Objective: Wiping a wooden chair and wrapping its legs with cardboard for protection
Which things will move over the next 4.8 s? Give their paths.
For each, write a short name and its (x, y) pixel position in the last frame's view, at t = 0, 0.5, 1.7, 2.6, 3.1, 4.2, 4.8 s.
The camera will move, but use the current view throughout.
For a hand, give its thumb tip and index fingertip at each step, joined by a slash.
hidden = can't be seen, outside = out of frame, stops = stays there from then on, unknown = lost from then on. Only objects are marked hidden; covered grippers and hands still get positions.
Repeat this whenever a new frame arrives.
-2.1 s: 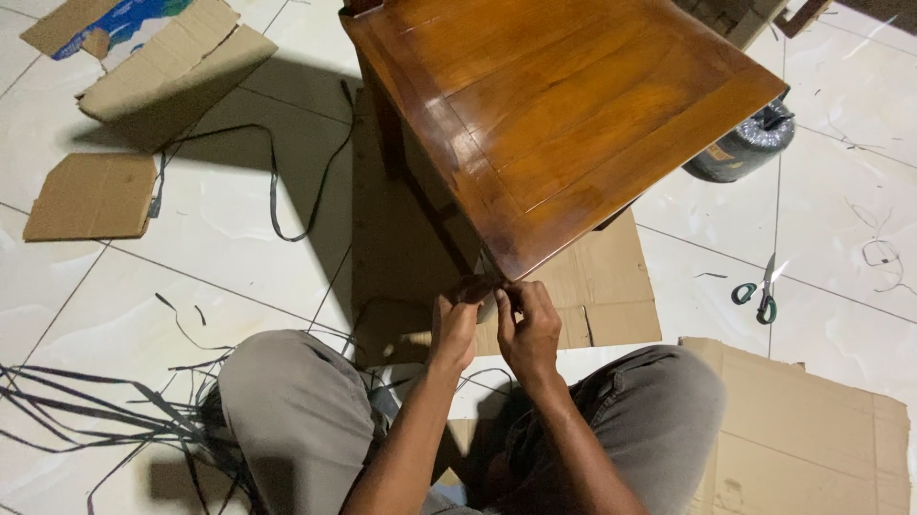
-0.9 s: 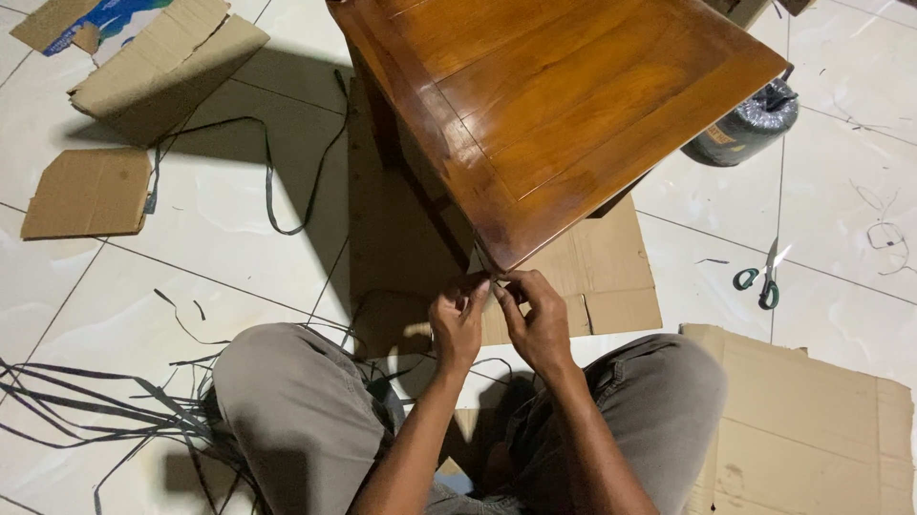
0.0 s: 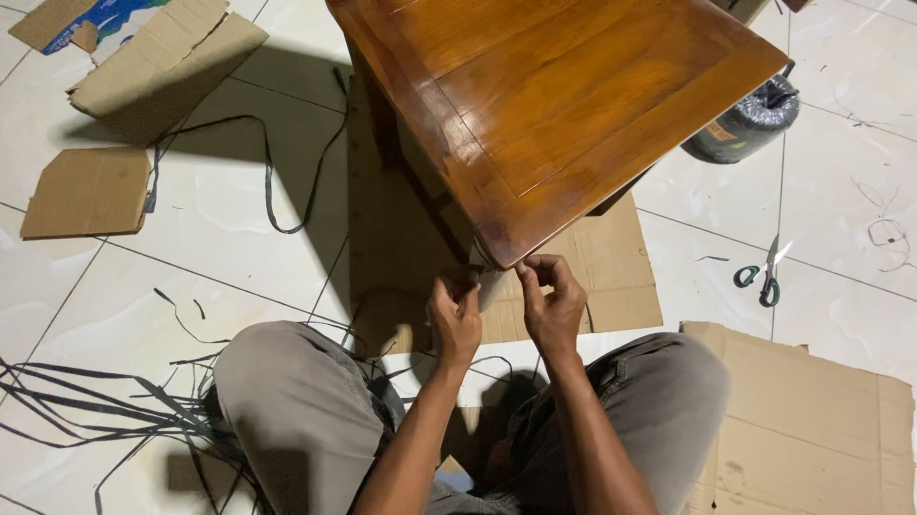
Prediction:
left hand: (479, 285)/(469, 282) (479, 275)/(482, 275) (475, 285)/(468, 281) (494, 278)/(487, 282) (493, 268)/(488, 283) (495, 269)/(487, 268) (498, 269)/(486, 270)
right hand: (521, 262)/(524, 263) (511, 272)/(513, 271) (506, 276)/(501, 276) (499, 273)/(497, 272) stops

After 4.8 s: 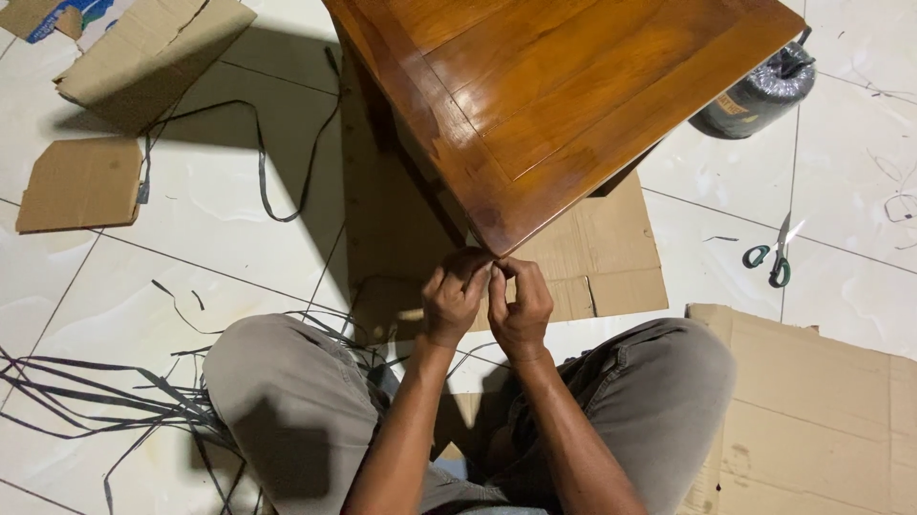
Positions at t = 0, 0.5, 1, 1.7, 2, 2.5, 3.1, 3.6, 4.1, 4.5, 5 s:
left hand: (497, 259)/(485, 260) (496, 265)/(485, 261) (492, 266)/(482, 262) (491, 263)/(477, 254) (476, 266)/(464, 256) (489, 260)/(481, 256) (496, 266)/(485, 261) (486, 267)/(478, 254) (488, 270)/(477, 291) (472, 270)/(454, 272) (473, 274)/(455, 283)
right hand: (497, 264)/(493, 263) (500, 265)/(495, 265) (496, 264)/(492, 264) (496, 266)/(493, 263) (502, 265)/(497, 261) (499, 267)/(495, 260) (501, 269)/(497, 259) (515, 261)/(510, 259) (515, 255)/(513, 257) (508, 256)/(510, 259) (500, 266)/(496, 262)

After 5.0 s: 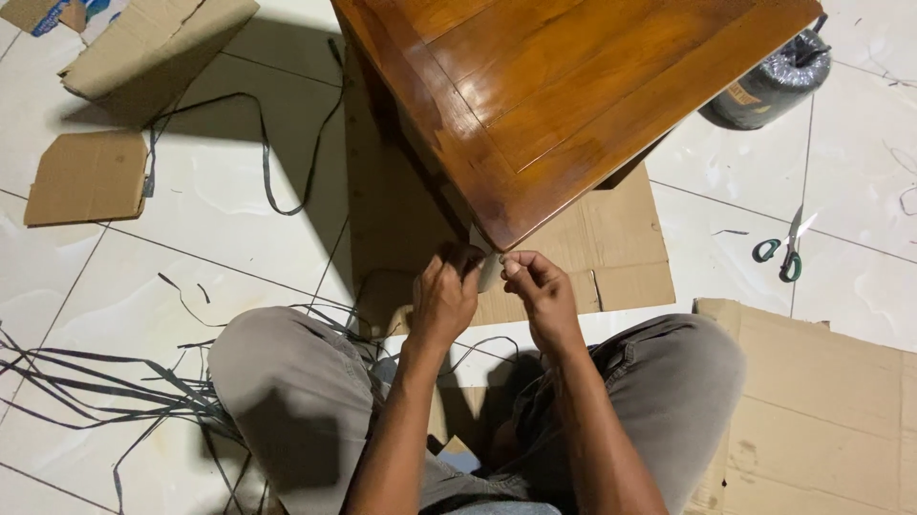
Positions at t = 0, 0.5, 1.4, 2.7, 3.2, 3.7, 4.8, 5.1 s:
left hand: (481, 272)/(462, 281) (490, 273)/(467, 285) (497, 260)/(474, 275) (490, 260)/(484, 252) (493, 262)/(479, 261) (492, 263)/(479, 254) (482, 261)/(469, 254) (498, 264)/(488, 255)

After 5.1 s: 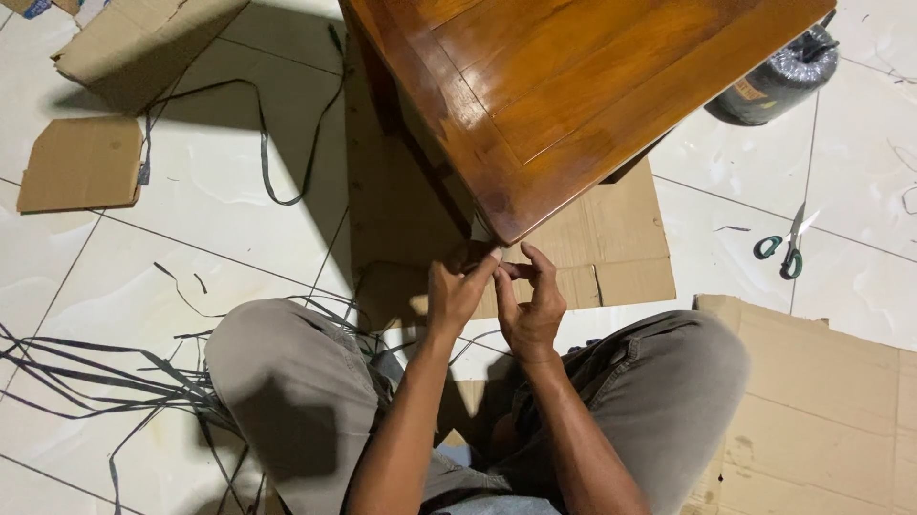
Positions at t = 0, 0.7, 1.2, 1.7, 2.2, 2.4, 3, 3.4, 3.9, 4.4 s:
short black plastic tie string: (502, 252) (506, 248) (490, 213) stops
long black plastic tie string: hidden hidden hidden hidden hidden hidden (349, 326) (354, 318) (349, 317) (332, 297)
left hand: (504, 260)/(494, 250) (509, 254)/(500, 250) (484, 258)/(474, 253) (409, 283)/(405, 289) (343, 327)/(344, 326) (335, 333)/(335, 331) (337, 312)/(332, 304) (336, 301)/(332, 293) (329, 298)/(321, 290) (284, 263)/(274, 258)
right hand: (499, 268)/(524, 247) (500, 268)/(527, 248) (497, 269)/(510, 259) (420, 301)/(420, 293) (349, 341)/(348, 334) (344, 348)/(345, 341) (360, 343)/(360, 336) (367, 337)/(366, 330) (365, 336)/(365, 330) (366, 296)/(367, 296)

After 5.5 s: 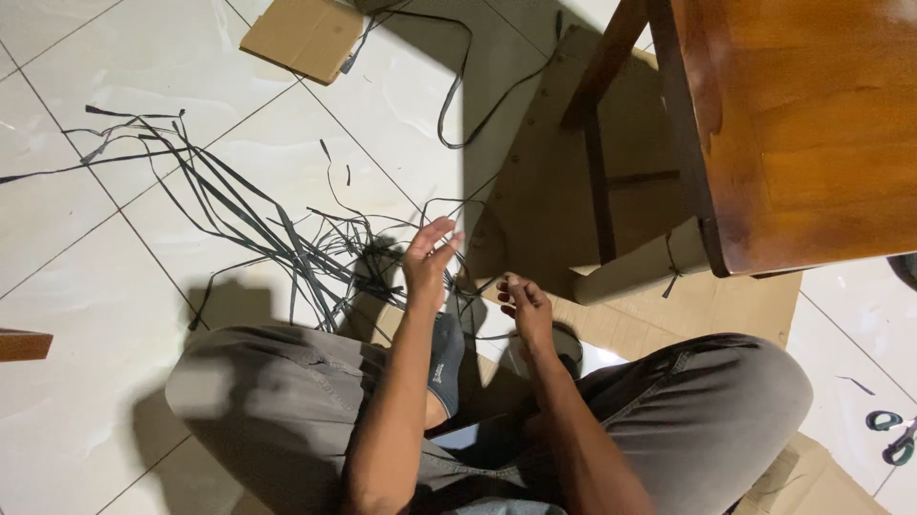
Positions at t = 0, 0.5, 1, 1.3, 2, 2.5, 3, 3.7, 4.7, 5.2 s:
long black plastic tie string: (479, 286) (507, 261) (560, 287) (627, 322) (656, 343) (693, 302) (662, 305) (660, 301) (655, 317) (646, 321)
left hand: (458, 239)/(442, 218) (512, 264)/(497, 238) (555, 265)/(552, 260) (628, 318)/(621, 315) (648, 320)/(639, 321) (624, 259)/(613, 254) (630, 286)/(633, 273) (610, 280)/(609, 264) (650, 308)/(642, 309) (649, 318)/(638, 314)
right hand: (511, 280)/(507, 279) (512, 284)/(511, 283) (573, 315)/(570, 316) (639, 335)/(635, 321) (669, 362)/(662, 367) (717, 317)/(709, 328) (685, 284)/(676, 289) (688, 305)/(684, 306) (674, 323)/(660, 325) (654, 329)/(645, 329)

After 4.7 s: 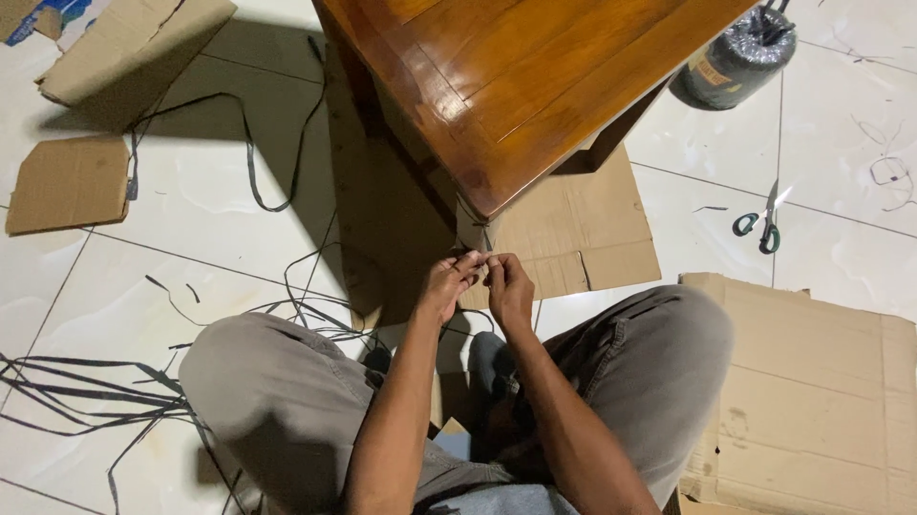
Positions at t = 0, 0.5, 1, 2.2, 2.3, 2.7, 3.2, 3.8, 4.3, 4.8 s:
left hand: (479, 254)/(478, 257) (484, 262)/(479, 262) (479, 266)/(474, 262) (469, 271)/(467, 268) (466, 278)/(465, 270) (466, 259)/(458, 279) (458, 251)/(468, 257) (466, 256)/(470, 259) (472, 258)/(471, 263) (452, 262)/(455, 256)
right hand: (494, 259)/(486, 266) (481, 274)/(476, 278) (484, 265)/(477, 271) (479, 271)/(476, 266) (478, 271)/(475, 263) (475, 275)/(472, 267) (474, 263)/(477, 267) stops

